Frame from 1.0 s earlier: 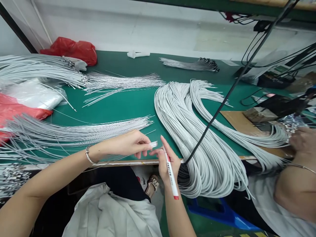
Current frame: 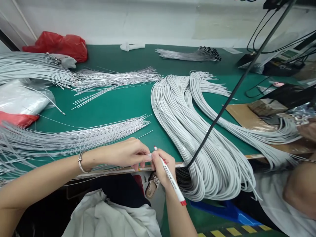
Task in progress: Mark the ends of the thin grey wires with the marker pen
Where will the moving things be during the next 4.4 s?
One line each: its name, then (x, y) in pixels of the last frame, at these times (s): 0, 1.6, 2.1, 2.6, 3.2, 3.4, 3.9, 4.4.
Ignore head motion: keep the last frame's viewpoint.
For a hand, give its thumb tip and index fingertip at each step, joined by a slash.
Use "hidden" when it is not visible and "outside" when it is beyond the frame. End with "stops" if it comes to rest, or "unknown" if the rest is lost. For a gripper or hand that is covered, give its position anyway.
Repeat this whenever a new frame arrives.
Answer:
white marker pen with red end: (170, 176) hidden hidden hidden (174, 169) stops
small bunch of thin grey wires: (149, 157) hidden hidden (140, 160) (146, 152) stops

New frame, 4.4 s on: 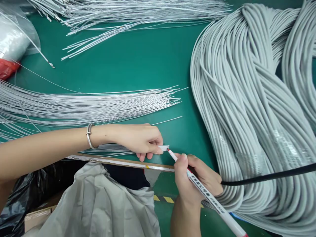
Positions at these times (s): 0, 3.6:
white marker pen with red end: (205, 192) (180, 164)
left hand: (165, 154)/(152, 159) (115, 105)/(109, 103)
right hand: (180, 154)/(174, 161) (169, 153)/(157, 152)

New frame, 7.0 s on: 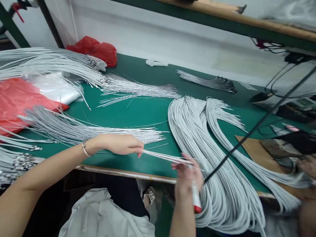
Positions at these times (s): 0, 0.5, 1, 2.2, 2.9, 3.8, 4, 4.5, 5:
white marker pen with red end: hidden (223, 195) (198, 202) (199, 210) (199, 202) hidden hidden (206, 207) (197, 207)
small bunch of thin grey wires: (152, 153) (165, 166) (178, 162) (181, 173) (177, 174) hidden hidden (186, 167) (185, 167)
left hand: (145, 152)/(140, 161) (161, 166)/(155, 171) (173, 164)/(165, 171) (188, 167)/(203, 167) (175, 177)/(170, 178) unknown

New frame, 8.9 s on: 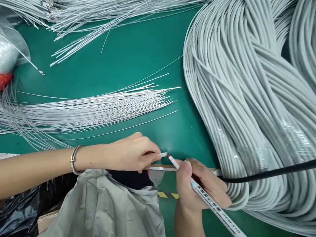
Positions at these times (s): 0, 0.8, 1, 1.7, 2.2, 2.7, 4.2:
white marker pen with red end: (206, 197) (203, 195) (205, 195) (204, 196) (207, 199) (236, 223) (210, 210)
left hand: (162, 157)/(152, 171) (162, 157)/(151, 171) (161, 157)/(150, 171) (161, 157)/(149, 171) (163, 157)/(151, 171) (164, 158)/(158, 170) (163, 159)/(157, 167)
right hand: (182, 160)/(177, 170) (181, 160)/(175, 171) (183, 160)/(177, 172) (183, 160)/(174, 170) (181, 160)/(176, 175) (254, 204)/(224, 166) (181, 162)/(175, 169)

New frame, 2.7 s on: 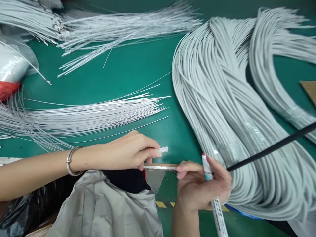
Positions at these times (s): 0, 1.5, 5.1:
white marker pen with red end: (215, 201) (198, 196) (174, 156)
left hand: (159, 154)/(154, 166) (159, 157)/(154, 165) (104, 104)/(99, 109)
right hand: (227, 184)/(205, 158) (174, 158)/(169, 165) (165, 148)/(155, 144)

